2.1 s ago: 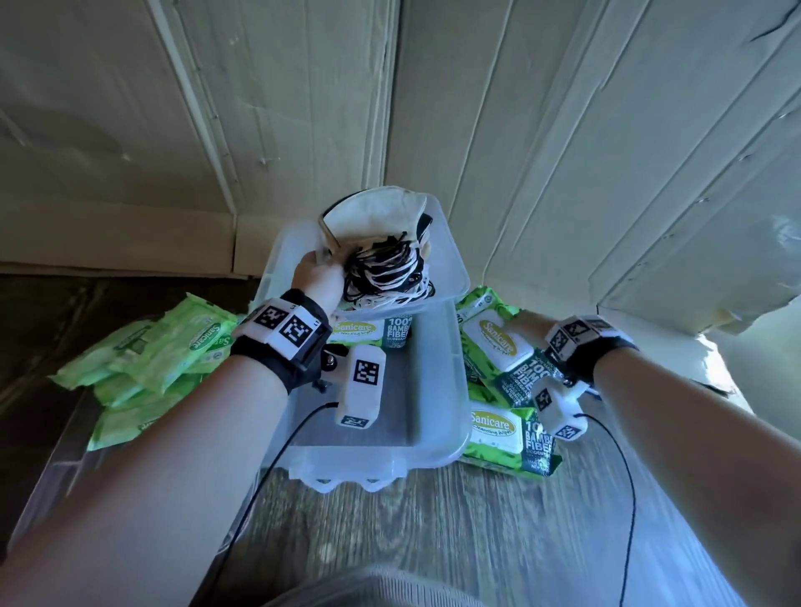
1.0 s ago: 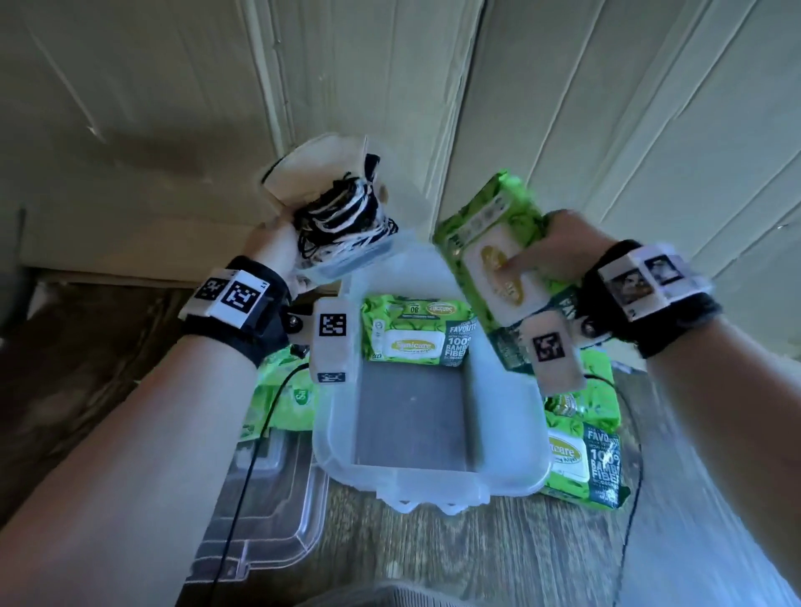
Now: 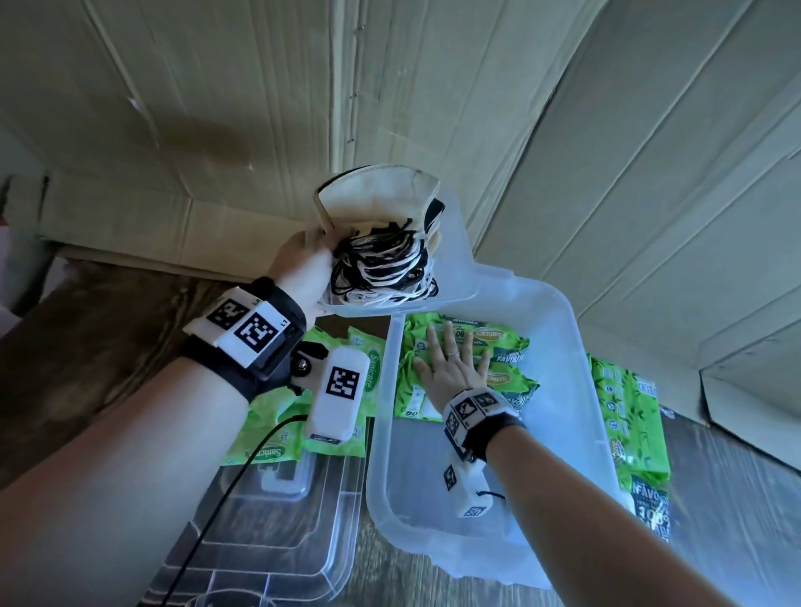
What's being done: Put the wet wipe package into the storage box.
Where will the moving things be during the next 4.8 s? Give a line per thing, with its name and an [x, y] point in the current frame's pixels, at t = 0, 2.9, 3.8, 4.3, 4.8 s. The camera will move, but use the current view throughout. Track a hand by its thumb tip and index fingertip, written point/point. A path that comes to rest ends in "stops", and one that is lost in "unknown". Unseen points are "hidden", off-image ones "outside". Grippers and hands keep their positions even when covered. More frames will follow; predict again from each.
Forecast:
small clear tub of face masks: [390, 244] [490, 349] stops
large green wet wipe pack: [473, 382] [373, 361] stops
large green wet wipe pack: [648, 507] [648, 507] [628, 564] [677, 596] [723, 538]
left hand: [343, 230]/[342, 243] [637, 467]/[646, 450] [609, 553]/[574, 491] [592, 462]/[567, 424] [563, 428]/[551, 417]
right hand: [413, 358]/[427, 327] [637, 452]/[666, 423] [626, 586]/[618, 488] outside/[671, 569] [733, 572]/[718, 522]

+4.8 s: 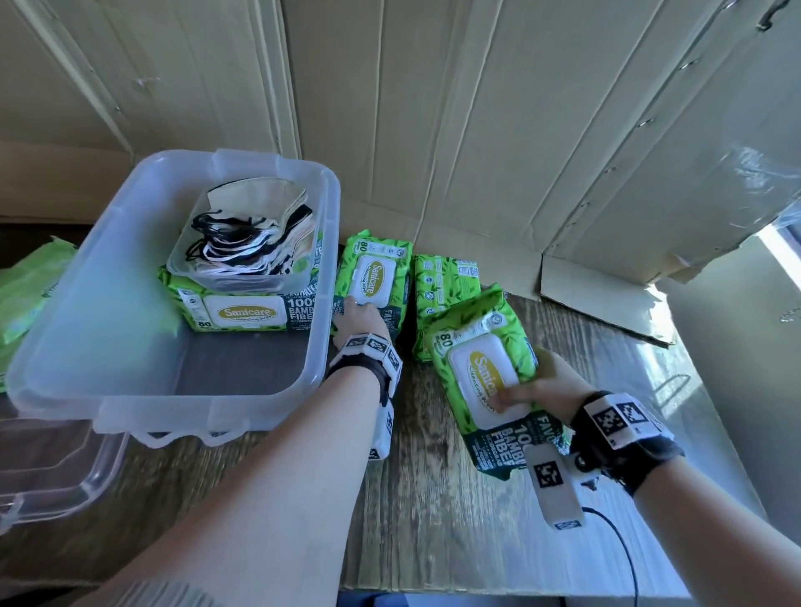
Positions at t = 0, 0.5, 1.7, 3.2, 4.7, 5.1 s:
large green wet wipe pack: [491, 382] [506, 363] [291, 127] [138, 324] outside outside
large green wet wipe pack: [373, 283] [391, 347] [109, 126] [4, 149] hidden hidden
left hand: [361, 313]/[360, 308] [414, 346]/[368, 324] [16, 38]/[60, 122] outside unknown
right hand: [492, 409]/[493, 370] [498, 376]/[507, 355] [324, 188]/[355, 108] [186, 333]/[212, 324] unknown

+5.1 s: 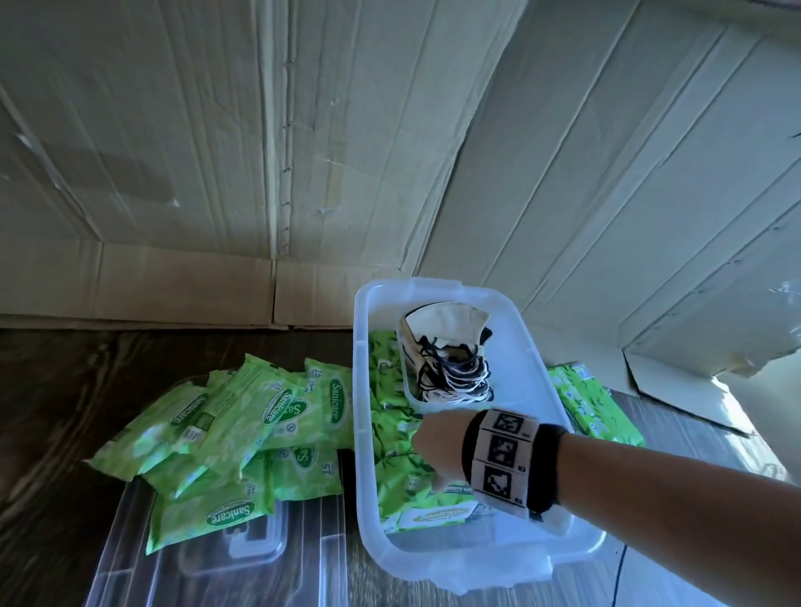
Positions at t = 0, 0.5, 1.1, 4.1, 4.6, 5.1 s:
large green wet wipe pack: [593, 405] [593, 405] [585, 410] hidden hidden [543, 504]

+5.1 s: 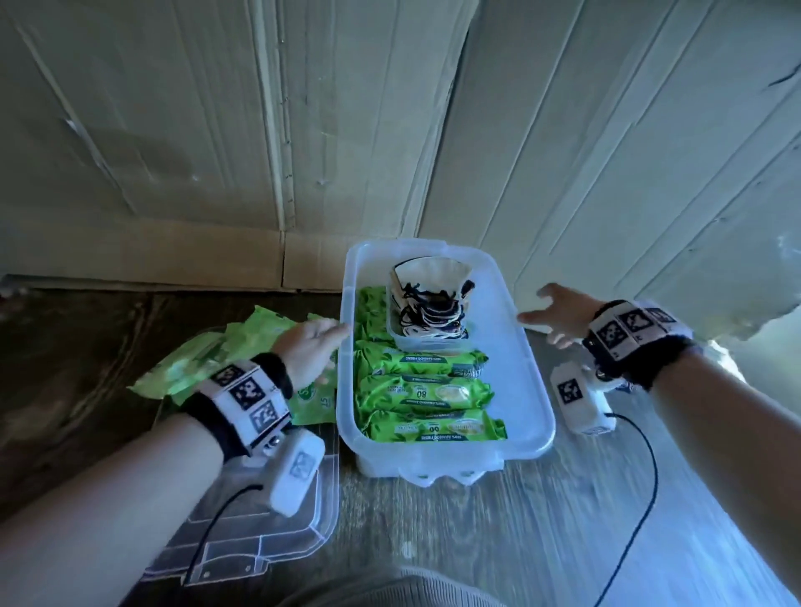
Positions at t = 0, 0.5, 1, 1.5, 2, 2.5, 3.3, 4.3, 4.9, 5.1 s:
translucent plastic storage box: [438, 363] [467, 361] [502, 356] stops
small light-green wipe packet: [257, 335] [257, 335] [257, 335] [258, 344] [227, 293] [198, 321] [176, 324] [146, 334] [176, 317] [204, 327]
small light-green wipe packet: hidden hidden hidden hidden [258, 364] [261, 347] [236, 303] [139, 338] [176, 324] [200, 334]
small light-green wipe packet: [228, 416] [228, 416] [228, 416] [228, 416] [228, 416] [228, 416] [228, 416] [214, 431] [231, 323] [255, 359]
left hand: [348, 327]/[348, 327] [388, 338]/[376, 341] [395, 307]/[394, 315] [272, 362]/[247, 323] [207, 271]/[234, 316] [209, 310]/[169, 288] [189, 299]/[209, 302] [172, 311]/[138, 316] [194, 294]/[204, 310] [220, 307]/[239, 322]
right hand: [515, 320]/[535, 300] [543, 375]/[535, 370] [548, 322]/[580, 273] [293, 368]/[258, 333] [247, 296]/[254, 294] [286, 386]/[287, 330] [269, 295]/[287, 266] [252, 443]/[235, 404] [259, 339]/[257, 317] [250, 353]/[276, 331]

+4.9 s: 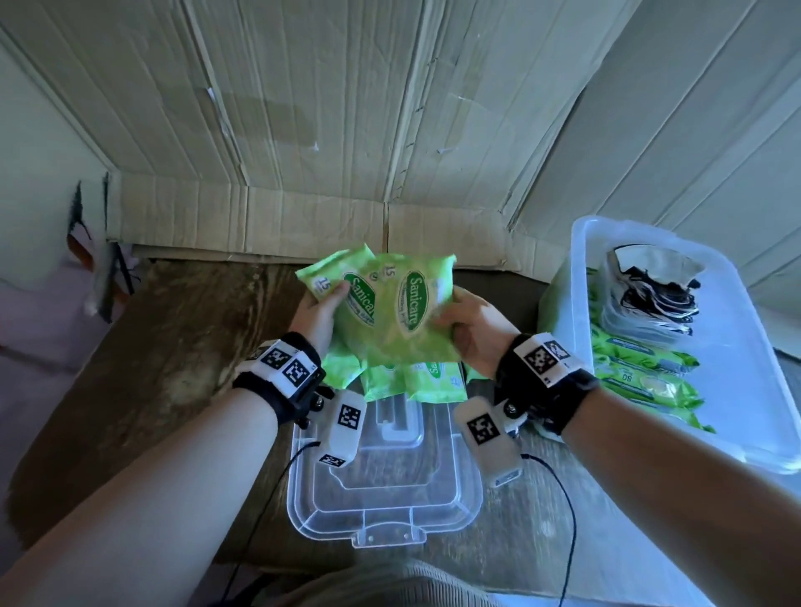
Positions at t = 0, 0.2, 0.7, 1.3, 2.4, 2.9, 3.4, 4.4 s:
small light-green wipe packet: [347, 298] [379, 309] [468, 390] [578, 480] outside [793, 416] [757, 382] hidden
small light-green wipe packet: [357, 307] [386, 318] [476, 397] [586, 502] outside [792, 425] [745, 389] hidden
small light-green wipe packet: [407, 307] [421, 340] [443, 379] [541, 487] [696, 436] [683, 406] [674, 384] hidden
left hand: [352, 274]/[349, 288] [382, 288]/[386, 302] [469, 368]/[446, 344] [550, 518]/[541, 424] unknown
right hand: [428, 323]/[416, 299] [417, 336]/[434, 314] [459, 418]/[480, 337] [585, 523]/[575, 452] [758, 473]/outside unknown

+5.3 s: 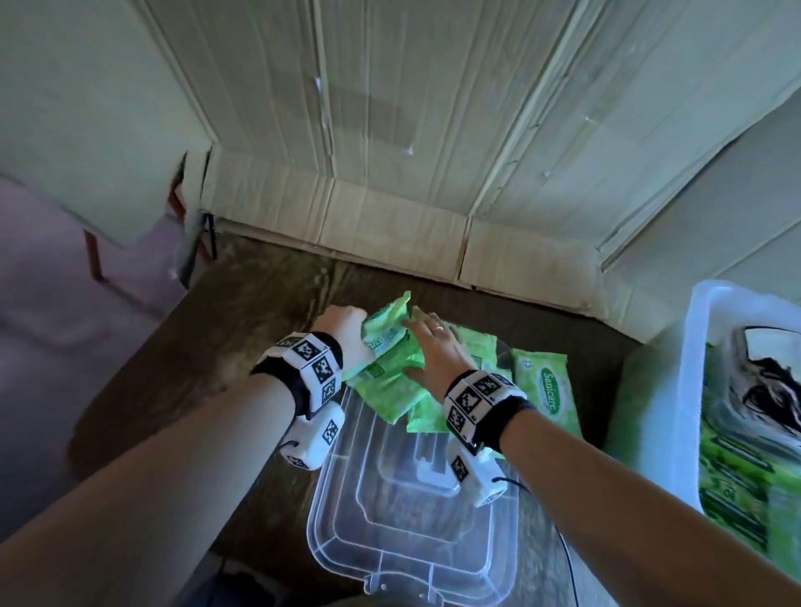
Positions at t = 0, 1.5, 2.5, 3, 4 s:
small light-green wipe packet: [382, 328] [411, 306] [333, 311] [459, 353] [478, 438]
small light-green wipe packet: [461, 344] [420, 299] [339, 302] [462, 348] [478, 427]
small light-green wipe packet: [390, 382] [390, 382] [406, 336] [496, 353] [498, 441]
left hand: [366, 347]/[360, 340] [432, 283]/[419, 296] [340, 299]/[323, 257] [495, 360]/[476, 335] [490, 443]/[502, 395]
right hand: [407, 365]/[406, 314] [435, 304]/[433, 295] [418, 350]/[423, 324] [489, 348]/[502, 329] [499, 372]/[489, 334]

